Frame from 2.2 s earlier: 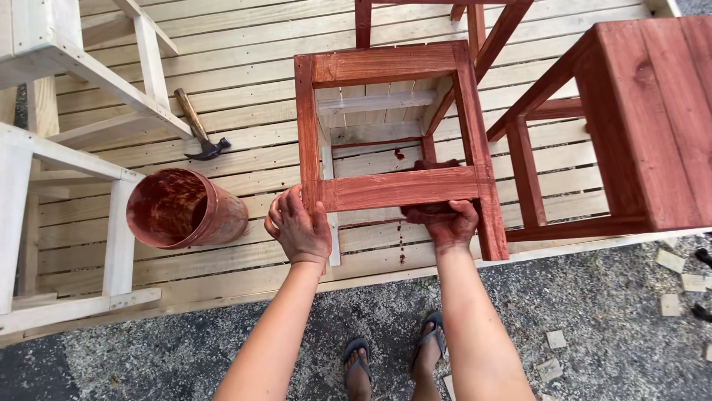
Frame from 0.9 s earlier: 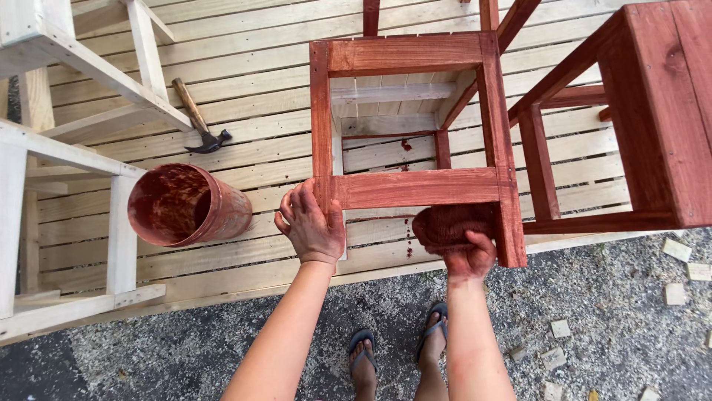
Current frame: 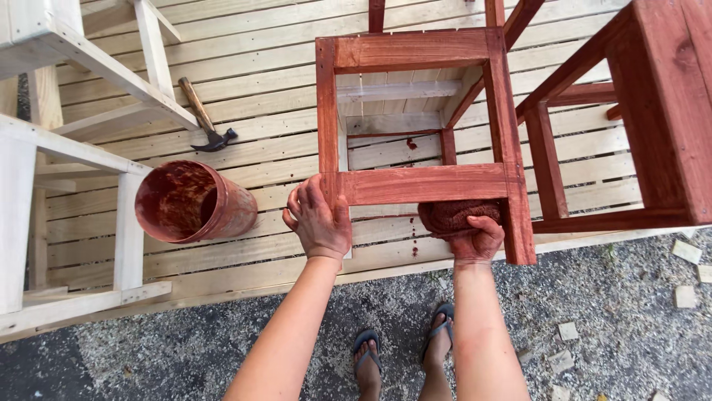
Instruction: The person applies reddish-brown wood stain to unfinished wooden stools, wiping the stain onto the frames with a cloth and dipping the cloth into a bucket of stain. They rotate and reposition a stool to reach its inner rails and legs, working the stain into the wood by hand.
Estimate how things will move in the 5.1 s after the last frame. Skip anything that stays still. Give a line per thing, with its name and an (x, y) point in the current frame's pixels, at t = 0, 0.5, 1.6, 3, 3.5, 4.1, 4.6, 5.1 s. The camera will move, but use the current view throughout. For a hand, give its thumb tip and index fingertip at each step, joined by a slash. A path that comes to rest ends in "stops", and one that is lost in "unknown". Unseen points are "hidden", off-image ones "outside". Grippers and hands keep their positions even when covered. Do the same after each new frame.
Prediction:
stain-soaked reddish-brown cloth: (456, 217) (367, 218) (357, 216) (352, 220) (353, 237) (354, 225) (367, 220) (413, 218)
partly stained wooden stool: (414, 136) (412, 136) (398, 140) (398, 142) (400, 143) (403, 143) (402, 143) (409, 141)
left hand: (345, 193)/(320, 177) (344, 195)/(318, 177) (334, 197)/(313, 177) stops
right hand: (474, 219)/(474, 186) (356, 225)/(353, 206) (340, 228)/(332, 209) (325, 230)/(325, 218) (329, 254)/(326, 229) (330, 245)/(326, 226) (365, 230)/(352, 199) (429, 223)/(427, 189)

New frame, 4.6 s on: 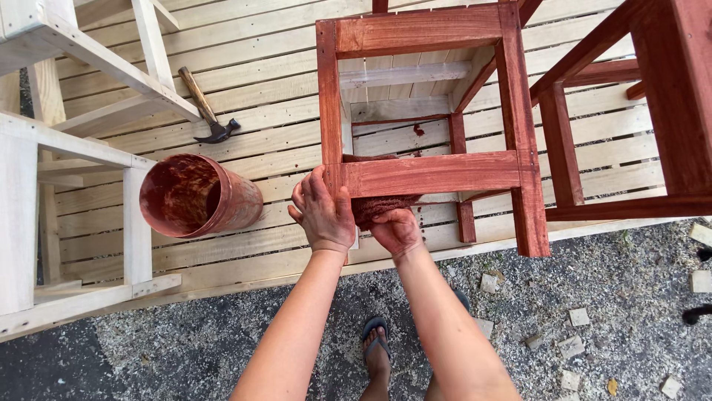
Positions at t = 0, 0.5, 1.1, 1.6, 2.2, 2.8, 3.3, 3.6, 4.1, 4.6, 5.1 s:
stain-soaked reddish-brown cloth: (382, 207) (430, 205) (433, 210) (367, 217) (328, 290) (342, 255) (350, 295) (374, 315) (503, 341) (516, 286) (464, 219)
left hand: (349, 185)/(324, 168) (348, 186)/(323, 167) (346, 185)/(319, 167) (271, 206)/(271, 192) (173, 319)/(180, 302) (153, 335)/(161, 316) (212, 296)/(211, 275) (345, 336)/(319, 277) (410, 291)/(421, 253) (490, 274)/(535, 258) (350, 222)/(379, 209)
right hand: (379, 218)/(365, 186) (447, 209)/(444, 174) (433, 225)/(433, 185) (344, 240)/(343, 242) (335, 307)/(329, 263) (308, 238)/(321, 197) (338, 287)/(337, 259) (369, 289)/(366, 279) outside/(626, 389) (604, 276)/(541, 252) (492, 190)/(499, 167)

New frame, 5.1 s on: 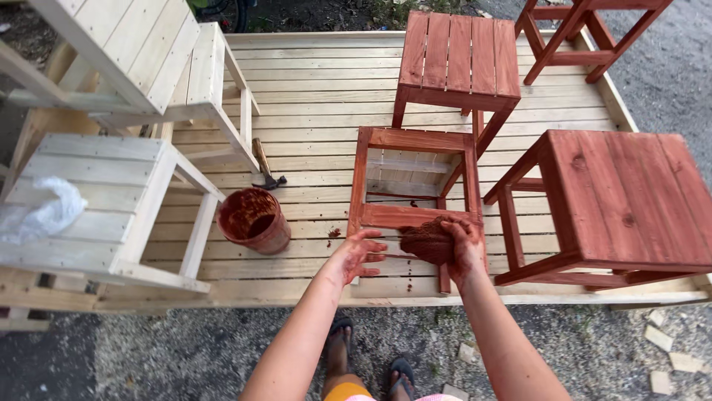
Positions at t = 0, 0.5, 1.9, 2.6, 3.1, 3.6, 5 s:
stain-soaked reddish-brown cloth: (428, 242) (364, 206) (526, 260) (550, 250) (542, 241) (458, 204) (444, 159)
partly stained wooden stool: (415, 189) (415, 189) (411, 200) (430, 191) (437, 196) (414, 193) (384, 208)
left hand: (365, 231)/(381, 231) (315, 214)/(325, 218) (336, 180)/(366, 201) (417, 205)/(430, 191) (424, 241)/(420, 208) (423, 233)/(413, 206) (390, 221)/(380, 215)
right hand: (443, 225)/(449, 216) (332, 210)/(341, 205) (533, 236)/(540, 241) (579, 225)/(572, 225) (556, 209)/(552, 208) (451, 191)/(458, 183) (428, 164)/(445, 153)

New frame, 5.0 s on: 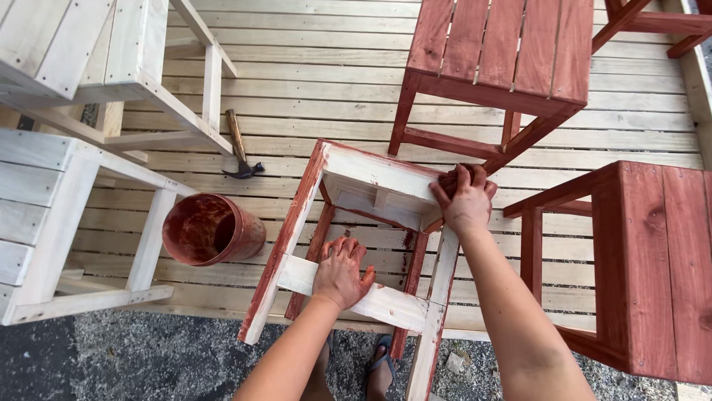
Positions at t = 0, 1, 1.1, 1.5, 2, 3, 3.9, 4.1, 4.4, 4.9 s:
stain-soaked reddish-brown cloth: (456, 182) (448, 266) (447, 279) (432, 349) outside (477, 190) (455, 274) (446, 309) (439, 367) (466, 356)
partly stained wooden stool: (367, 239) (363, 249) (363, 253) (358, 253) (360, 256) (364, 247) stops
left hand: (371, 270)/(359, 254) (369, 274)/(361, 259) (369, 275)/(361, 258) (369, 277)/(362, 260) (368, 273)/(362, 255) (368, 270)/(358, 248) (365, 269)/(357, 247) (367, 269)/(357, 245) (366, 270)/(358, 245) (363, 259)/(354, 229)
right hand: (434, 187)/(459, 171) (431, 266)/(449, 259) (429, 278)/(447, 273) (412, 345)/(429, 341) outside (463, 191)/(481, 177) (444, 268)/(457, 259) (435, 303)/(451, 294) (419, 360)/(439, 348) (457, 353)/(486, 333)

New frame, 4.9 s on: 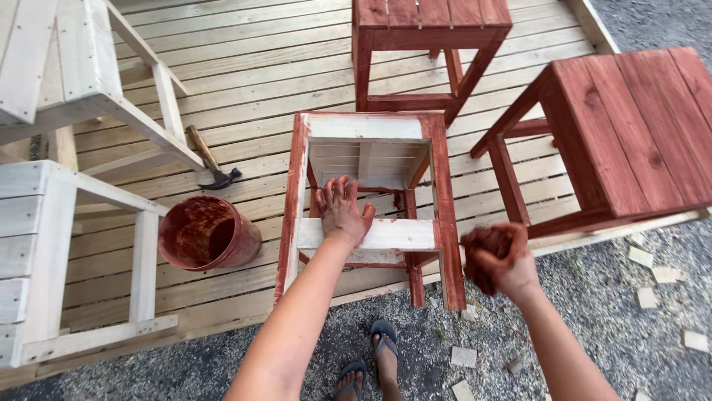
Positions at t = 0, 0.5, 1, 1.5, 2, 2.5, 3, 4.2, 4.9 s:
stain-soaked reddish-brown cloth: (485, 254) (432, 109) (385, 125) (311, 133) (430, 134) (326, 125) (364, 128) (337, 132) (440, 150)
left hand: (369, 203)/(353, 180) (336, 193)/(313, 172) (334, 194)/(308, 163) (327, 204)/(296, 164) stops
right hand: (476, 253)/(495, 229) (417, 116)/(432, 91) (358, 126)/(367, 119) (292, 142)/(294, 134) (418, 138)/(424, 126) (296, 126)/(303, 117) (347, 132)/(347, 124) (324, 135)/(322, 124) (430, 149)/(435, 137)

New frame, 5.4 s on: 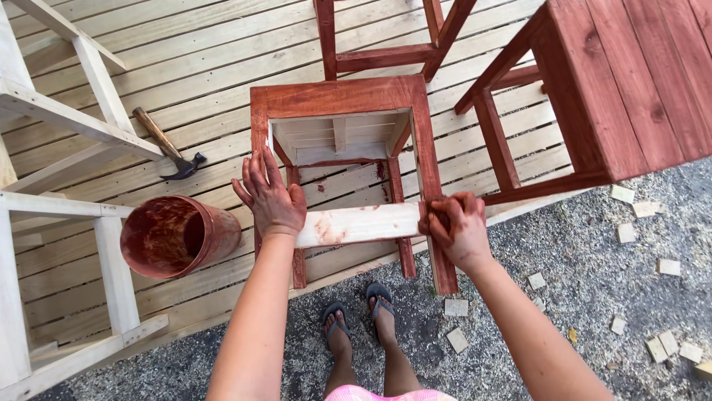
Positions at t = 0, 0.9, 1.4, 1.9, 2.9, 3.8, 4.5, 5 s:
stain-soaked reddish-brown cloth: (443, 219) (265, 246) (265, 161) (268, 115) (274, 254) (267, 221) (435, 199) (301, 217)
left hand: (296, 187)/(262, 149) (187, 206)/(149, 187) (168, 215)/(135, 195) (168, 222)/(136, 203) (185, 290)/(142, 276) (191, 301)/(157, 284) (211, 273)/(182, 252) (208, 275)/(182, 255)
right hand: (432, 219)/(437, 203) (250, 251)/(245, 237) (250, 168)/(250, 157) (239, 118)/(246, 108) (242, 268)/(248, 257) (267, 212)/(265, 190) (407, 201)/(421, 190) (261, 224)/(271, 213)

